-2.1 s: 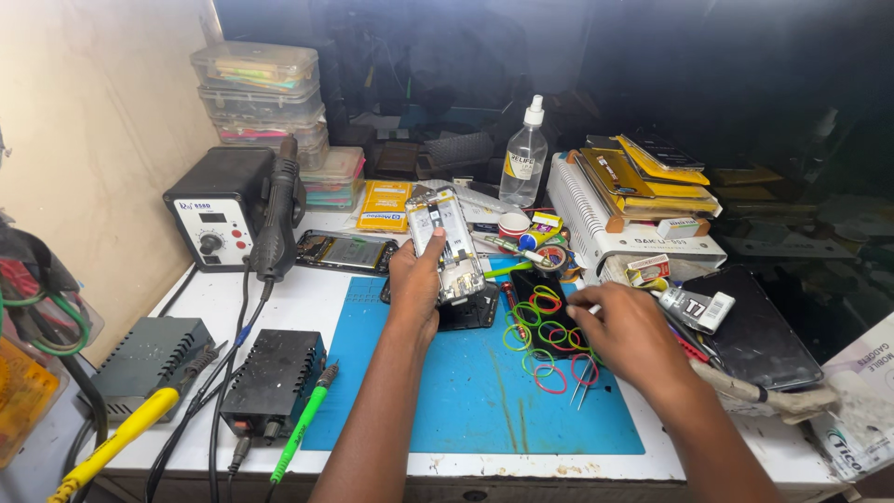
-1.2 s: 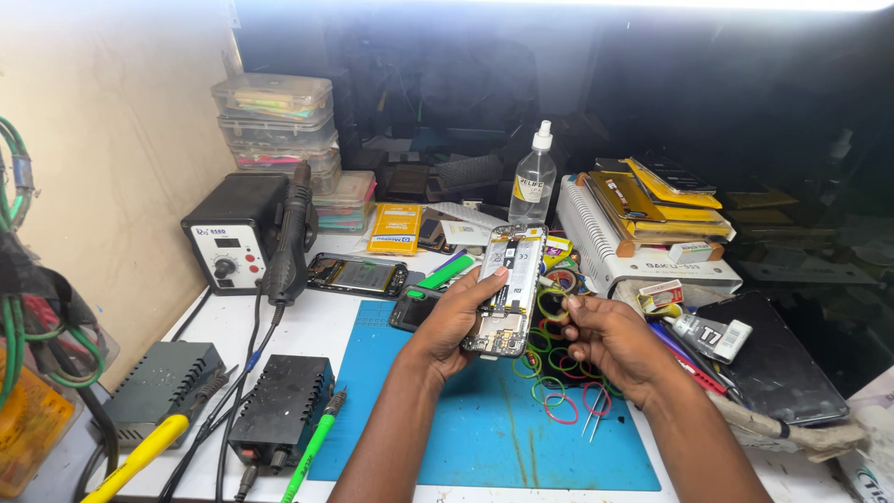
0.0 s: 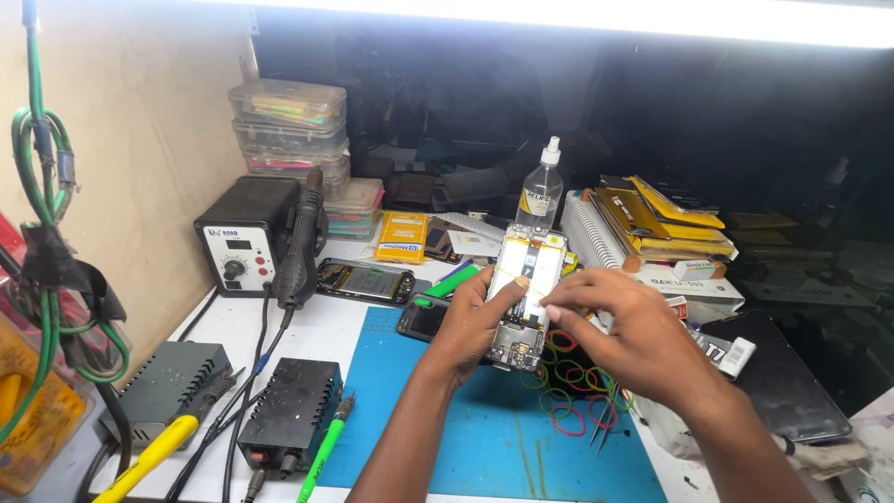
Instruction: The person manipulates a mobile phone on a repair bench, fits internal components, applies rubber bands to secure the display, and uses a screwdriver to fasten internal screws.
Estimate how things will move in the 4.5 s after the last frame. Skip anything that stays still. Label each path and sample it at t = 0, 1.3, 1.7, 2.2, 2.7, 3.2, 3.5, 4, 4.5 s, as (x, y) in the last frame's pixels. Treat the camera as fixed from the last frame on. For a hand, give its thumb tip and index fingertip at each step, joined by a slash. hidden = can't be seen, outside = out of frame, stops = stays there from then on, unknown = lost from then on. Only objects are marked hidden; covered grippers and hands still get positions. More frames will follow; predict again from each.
opened smartphone with exposed battery: (525, 298) (520, 306) (490, 285) (639, 355) (530, 343) (612, 393) (577, 403) (574, 408) (542, 305)
yellow-green rubber band: (528, 320) (518, 289) (594, 279) (603, 375) (566, 320) (605, 400) (579, 395) (573, 392) (535, 294)
left hand: (524, 282)/(533, 273) (527, 314)/(531, 275) (486, 296)/(512, 249) (591, 403)/(590, 303) (533, 382)/(566, 293) (571, 440)/(570, 358) (582, 460)/(599, 368) (560, 459)/(588, 379) (494, 312)/(519, 269)
right hand: (556, 310)/(547, 290) (539, 303)/(540, 298) (741, 262)/(685, 277) outside/(719, 289) (764, 259)/(671, 313) (871, 371)/(670, 380) (617, 407)/(617, 377) (648, 352)/(655, 324) (583, 297)/(577, 256)

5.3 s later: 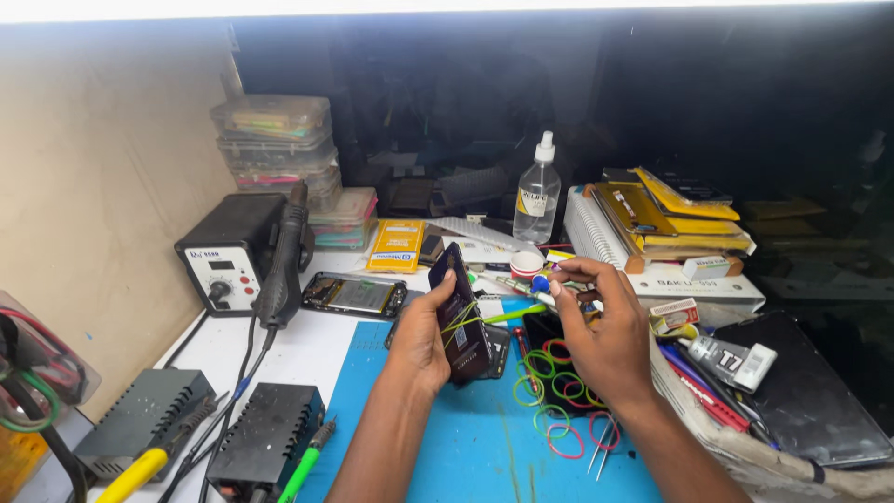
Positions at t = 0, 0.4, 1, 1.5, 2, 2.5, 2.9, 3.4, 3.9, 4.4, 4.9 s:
opened smartphone with exposed battery: (460, 314) (457, 306) (477, 311) (503, 311) (517, 314) (505, 317) (506, 316) (456, 305) (380, 304) stops
yellow-green rubber band: (460, 323) (460, 317) (482, 329) (504, 329) (517, 325) (506, 333) (508, 329) (460, 311) (387, 307) stops
dark gray motherboard cover plate: (493, 358) (493, 358) (493, 358) (493, 358) (493, 358) (493, 358) (493, 358) (493, 358) (448, 372) (447, 375) hidden
left hand: (453, 272)/(470, 278) (457, 263)/(465, 267) (464, 270)/(467, 259) (469, 272)/(483, 266) (486, 278)/(484, 258) (469, 273)/(471, 287) (479, 270)/(493, 272) (429, 258)/(469, 256) (302, 288)/(375, 270) (303, 291)/(375, 267) (305, 298)/(376, 268)
right hand: (557, 287)/(565, 266) (540, 297)/(545, 279) (506, 317)/(507, 315) (527, 300)/(511, 318) (537, 294)/(509, 311) (530, 299)/(507, 317) (533, 295)/(509, 312) (540, 287)/(520, 302) (471, 387)/(477, 342) (465, 393)/(472, 352) (519, 305)/(514, 286)

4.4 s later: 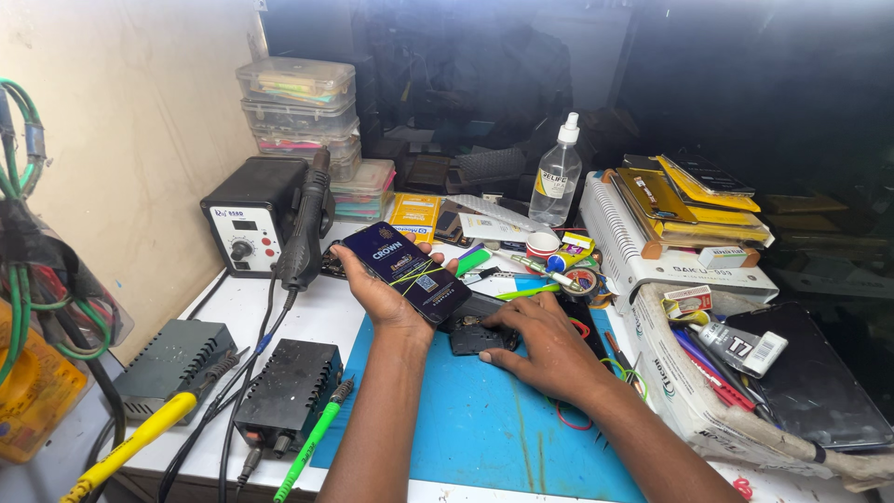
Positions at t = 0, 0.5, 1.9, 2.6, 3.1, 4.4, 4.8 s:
opened smartphone with exposed battery: (404, 272) (399, 271) (523, 339) (521, 335) (522, 332) (475, 278) (451, 278)
yellow-green rubber band: (411, 275) (406, 272) (523, 345) (520, 344) (520, 341) (477, 286) (453, 284)
dark gray motherboard cover plate: (479, 337) hidden (558, 277) (549, 280) (549, 278) (465, 223) (425, 230)
left hand: (331, 254)/(401, 237) (331, 262)/(401, 238) (545, 304)/(532, 289) (528, 272)/(530, 284) (526, 268)/(530, 281) (459, 235)/(477, 240) (425, 229)/(448, 231)
right hand: (484, 364)/(491, 326) (542, 281)/(536, 264) (574, 275)/(576, 266) (564, 283)/(572, 277) (560, 282)/(571, 276) (581, 270)/(573, 271) (598, 368)/(605, 352)

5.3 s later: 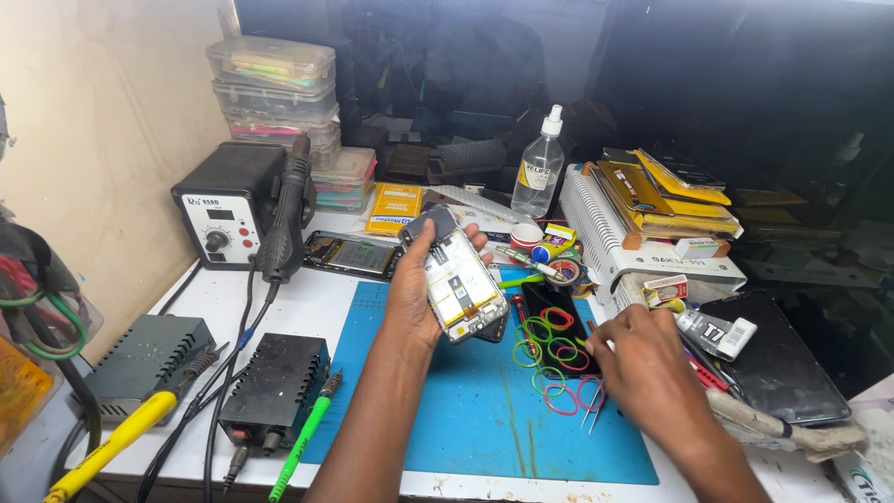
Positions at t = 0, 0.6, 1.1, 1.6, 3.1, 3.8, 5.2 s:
opened smartphone with exposed battery: (454, 275) (481, 287) (479, 286) (525, 324) (560, 369) (538, 369) (549, 376)
yellow-green rubber band: (457, 284) (483, 298) (481, 299) (521, 338) (564, 391) (542, 392) (552, 411)
yellow-green rubber band: hidden hidden (532, 359) (583, 296) (567, 302) (579, 280) (559, 297)
dark gray motherboard cover plate: (430, 228) (471, 235) (471, 233) (536, 262) (568, 294) (523, 283) (552, 301)
left hand: (429, 222)/(461, 222) (472, 230)/(503, 237) (477, 228)/(509, 239) (534, 257)/(572, 275) (601, 314)/(610, 326) (533, 306)/(558, 260) (571, 331)/(592, 280)
right hand: (598, 347)/(595, 338) (572, 327)/(572, 318) (537, 358)/(536, 349) (598, 290)/(583, 295) (604, 304)/(586, 306) (738, 217)/(697, 251) (726, 229)/(659, 266)

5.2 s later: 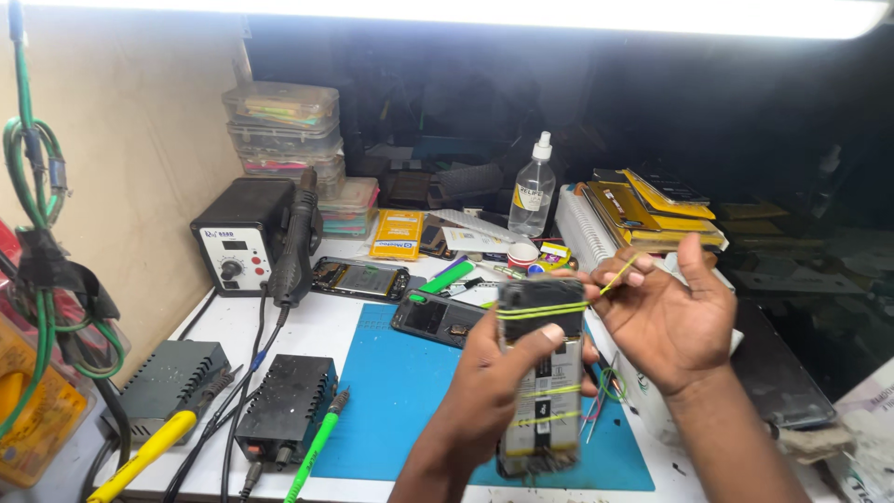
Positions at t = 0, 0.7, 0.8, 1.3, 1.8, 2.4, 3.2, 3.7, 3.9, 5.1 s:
opened smartphone with exposed battery: (541, 374) (555, 336) (555, 344) (544, 359) (509, 357) (468, 321) (459, 335) (448, 330) (446, 329) (422, 314)
yellow-green rubber band: (545, 405) hidden hidden hidden (512, 376) (473, 331) (464, 341) (453, 336) (451, 335) (430, 318)
yellow-green rubber band: (552, 306) (557, 337) (557, 339) (555, 349) (498, 292) (448, 282) (431, 301) (421, 297) (419, 296) (383, 293)
dark gray motherboard cover plate: (541, 307) hidden hidden hidden (498, 295) (447, 283) (430, 302) (421, 298) (419, 298) (382, 294)
left hand: (558, 332)/(576, 288) (552, 357)/(526, 280) (560, 357)/(528, 277) (566, 362)/(543, 300) (501, 292)/(541, 295) (405, 275)/(473, 271) (381, 293)/(452, 282) (368, 290)/(440, 282) (364, 291)/(440, 283) (340, 314)/(396, 275)
right hand: (698, 238)/(640, 274) (593, 388)/(566, 340) (590, 387)/(569, 335) (578, 380)/(585, 336) (619, 313)/(633, 305) (509, 382)/(540, 349) outside outside outside (496, 343)/(504, 334)

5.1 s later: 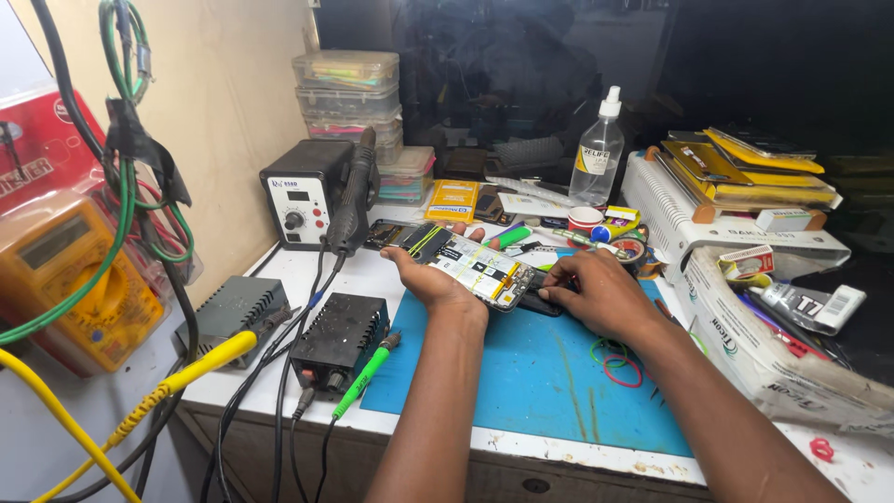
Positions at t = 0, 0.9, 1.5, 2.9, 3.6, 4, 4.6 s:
opened smartphone with exposed battery: (465, 264) (455, 252) (457, 254) (461, 247) (476, 246) stops
yellow-green rubber band: (425, 240) (415, 228) (421, 226) (424, 216) (445, 206) stops
dark gray motherboard cover plate: (423, 242) (415, 229) (421, 227) (424, 217) (445, 209) stops
small black speaker cover piece: (538, 281) (543, 270) (562, 258) (548, 249) (514, 286) stops
left hand: (381, 259)/(439, 224) (372, 243)/(435, 215) (377, 238)/(442, 215) (379, 230)/(440, 208) (399, 210)/(470, 204) stops
right hand: (544, 294)/(553, 287) (560, 287)/(552, 266) (577, 263)/(567, 255) (561, 252)/(555, 239) (534, 266)/(541, 252) (535, 271)/(543, 258) (520, 281)/(531, 265)

